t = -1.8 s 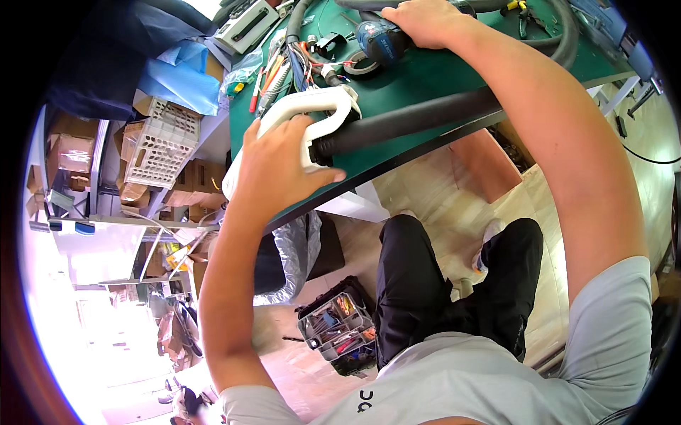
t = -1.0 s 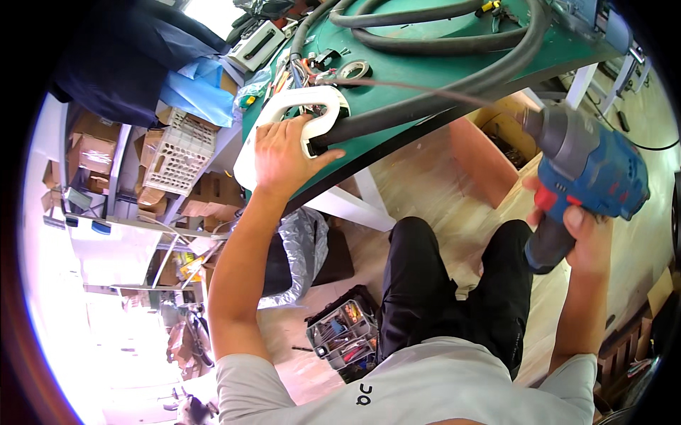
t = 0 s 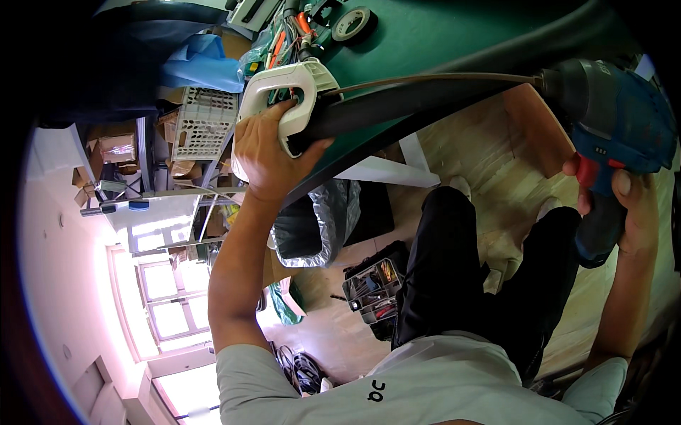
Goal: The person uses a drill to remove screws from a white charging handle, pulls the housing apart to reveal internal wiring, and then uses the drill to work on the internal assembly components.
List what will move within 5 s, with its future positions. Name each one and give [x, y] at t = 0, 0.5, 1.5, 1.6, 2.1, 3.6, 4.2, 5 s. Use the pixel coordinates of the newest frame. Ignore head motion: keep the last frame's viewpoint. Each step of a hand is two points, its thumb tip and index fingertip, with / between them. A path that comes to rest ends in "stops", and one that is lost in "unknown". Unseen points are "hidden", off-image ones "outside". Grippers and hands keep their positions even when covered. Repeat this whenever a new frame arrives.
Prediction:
blue cordless drill with long bit: [613, 133] [613, 125] [609, 127] [608, 126] [602, 134] [635, 153] [636, 171] [637, 175]
white charging handle with black cable: [279, 101] [281, 99] [286, 98] [286, 98] [284, 99] [293, 106] stops
left hand: [330, 137]/[293, 101] [329, 138]/[290, 101] [330, 142]/[294, 103] [330, 143]/[294, 104] [328, 144]/[292, 107] [342, 163]/[312, 128] stops
right hand: [622, 169]/[583, 131] [621, 159]/[582, 126] [618, 183]/[581, 141] [617, 183]/[581, 143] [611, 183]/[576, 150] [615, 222]/[593, 205] [614, 238]/[591, 219] [616, 245]/[591, 223]

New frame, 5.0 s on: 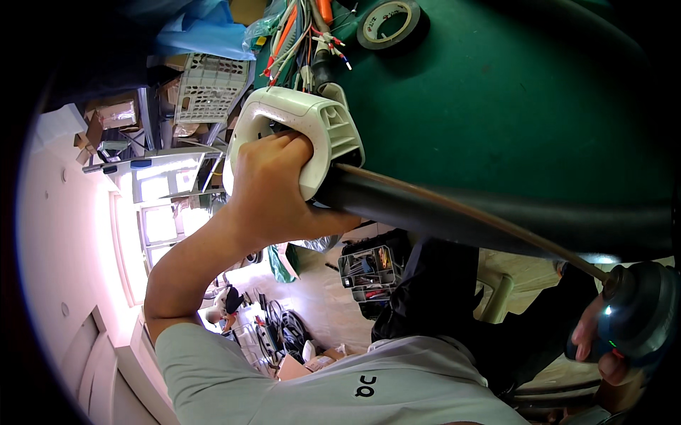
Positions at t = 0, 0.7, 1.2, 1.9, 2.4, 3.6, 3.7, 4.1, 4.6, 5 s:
blue cordless drill with long bit: [641, 313] [638, 330] [591, 419] outside [549, 412] [620, 306] [618, 303] [623, 294] [633, 303] [638, 313]
white charging handle with black cable: [295, 125] [293, 128] [278, 161] [251, 157] [283, 183] [290, 199] [291, 203] [291, 203] [300, 206] [303, 207]
left hand: [350, 211]/[318, 165] [354, 208]/[316, 165] [297, 94]/[258, 63] [179, 106]/[200, 92] [291, 193]/[250, 162] [241, 188]/[260, 164] [240, 188]/[260, 164] [240, 190]/[259, 162] [252, 188]/[266, 167] [253, 190]/[266, 166]
right hand: [590, 362]/[581, 331] [602, 376]/[608, 295] outside/[610, 341] outside/[564, 385] outside/[559, 351] [586, 360]/[572, 316] [590, 360]/[573, 307] [593, 364]/[576, 315] [611, 365]/[590, 330] [606, 365]/[586, 336]

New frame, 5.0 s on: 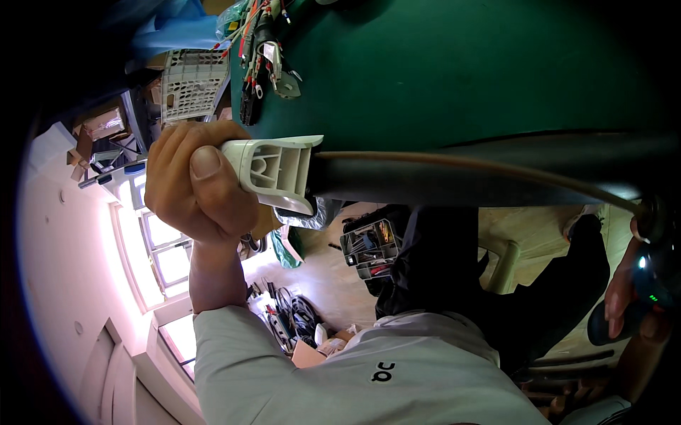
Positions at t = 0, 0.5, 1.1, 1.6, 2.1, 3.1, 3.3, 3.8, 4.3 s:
blue cordless drill with long bit: [658, 266] [652, 255] [654, 257] [655, 256] [657, 257] [642, 314] [638, 312] [638, 346] [591, 393]
white charging handle with black cable: [273, 170] [271, 168] [277, 168] [280, 165] [278, 162] [235, 159] [238, 155] [237, 173] [222, 108]
left hand: [212, 152]/[232, 133] [214, 148]/[231, 134] [217, 144]/[232, 132] [214, 142]/[234, 126] [220, 138]/[236, 128] [281, 95]/[309, 86] [287, 97]/[307, 93] [273, 251]/[299, 223] [337, 142]/[270, 84]
right hand: [628, 328]/[602, 295] [626, 328]/[606, 292] [629, 325]/[602, 291] [630, 322]/[611, 274] [626, 330]/[616, 272] [611, 370]/[635, 239] [607, 368]/[630, 241] [586, 388]/[637, 270] [540, 418]/[603, 320]

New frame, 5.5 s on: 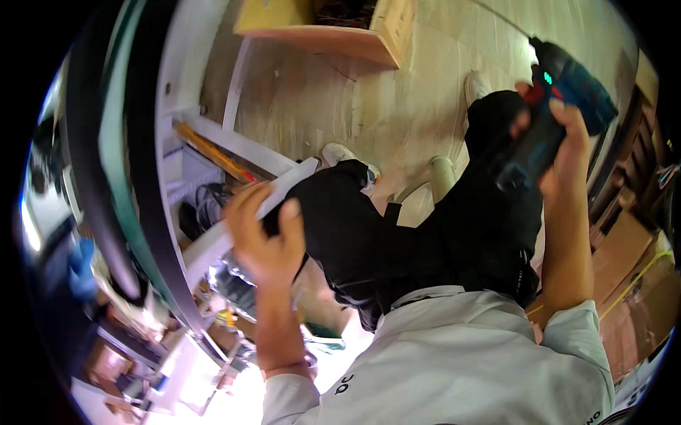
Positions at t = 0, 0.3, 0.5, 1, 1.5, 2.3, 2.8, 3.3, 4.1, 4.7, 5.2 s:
blue cordless drill with long bit: [562, 101] [561, 65] [560, 79] [545, 111] [544, 79] [551, 302] [518, 350] [524, 347] [543, 312] [548, 295] [532, 289]
small screw: hidden hidden hidden hidden hidden [248, 354] outside outside hidden hidden hidden
left hand: [283, 197]/[263, 189] [363, 135]/[360, 139] [362, 138]/[361, 142] [356, 132]/[355, 136] [373, 129]/[374, 132] [253, 366]/[245, 342] outside outside [152, 336]/[145, 315] [82, 297]/[82, 271] [146, 282]/[135, 286]
right hand: [554, 102]/[526, 81] [558, 62]/[535, 52] [554, 73]/[548, 72] [547, 95]/[553, 95] [544, 80]/[533, 75] [548, 325]/[519, 274] [524, 359]/[484, 335] [529, 355]/[488, 333] [538, 332]/[508, 283] [539, 320]/[511, 263] [527, 318]/[496, 256]

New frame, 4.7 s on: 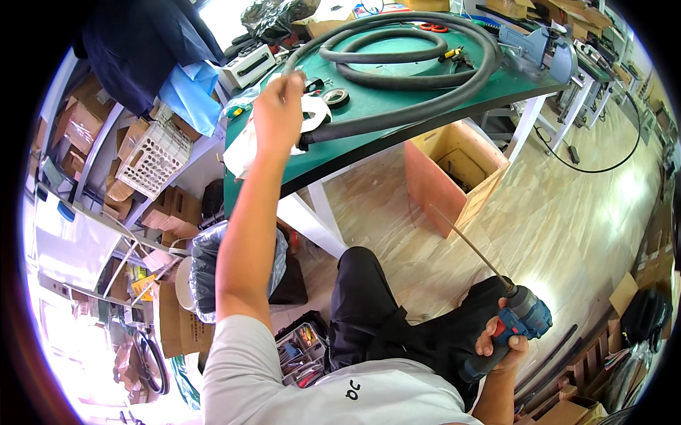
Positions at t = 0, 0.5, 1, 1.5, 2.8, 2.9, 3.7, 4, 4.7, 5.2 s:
blue cordless drill with long bit: [521, 319] [513, 310] [523, 299] [527, 277] [508, 264] [508, 262] [499, 155] [482, 127] [475, 121] [476, 119]
white charging handle with black cable: [255, 136] [255, 136] [255, 136] [255, 136] [275, 132] [276, 132] [268, 127] stops
left hand: [299, 79]/[299, 81] [330, 144]/[330, 135] [384, 134]/[369, 113] [336, 114]/[326, 92] [293, 106]/[294, 88] [294, 108]/[291, 89] [310, 150]/[295, 132] stops
right hand: [515, 340]/[501, 298] [509, 333]/[494, 291] [517, 320]/[504, 282] [520, 296]/[507, 260] [505, 290]/[482, 249] [504, 288]/[482, 248] [502, 181]/[467, 156] [487, 144]/[457, 134] [483, 143]/[449, 130] [482, 145]/[451, 123]

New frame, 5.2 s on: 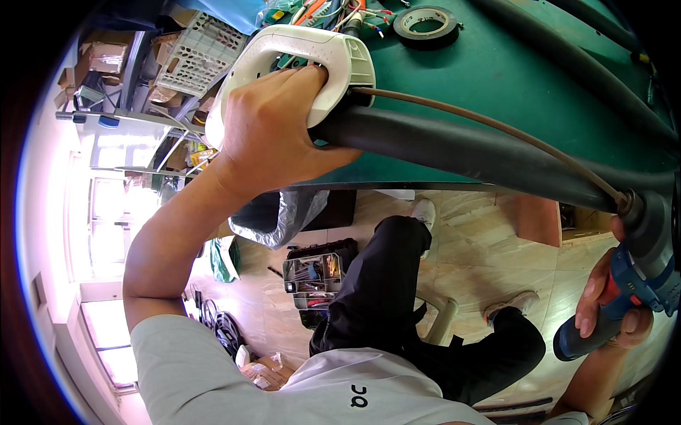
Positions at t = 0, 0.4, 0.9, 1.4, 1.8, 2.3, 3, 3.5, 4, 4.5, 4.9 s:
blue cordless drill with long bit: [644, 263] [640, 270] [638, 270] [634, 272] [634, 273] [629, 339] [628, 322] [630, 301] [626, 305] stops
white charging handle with black cable: [293, 67] [293, 67] [296, 67] [297, 69] [297, 72] [285, 104] [299, 96] [299, 105] stops
left hand: [347, 136]/[319, 101] [346, 138]/[318, 100] [345, 139]/[320, 100] [343, 142]/[323, 101] [345, 149]/[320, 110] [343, 187]/[315, 127] [329, 200]/[320, 130] [335, 205]/[313, 152] stops
right hand: [612, 322]/[613, 209] [606, 330]/[605, 215] [608, 337]/[592, 253] [605, 344]/[587, 296] [596, 332]/[604, 230] [585, 394]/[583, 309] [587, 361]/[575, 317] [598, 329]/[572, 299] [604, 306]/[566, 341] [593, 288]/[571, 346] [592, 287]/[572, 345]

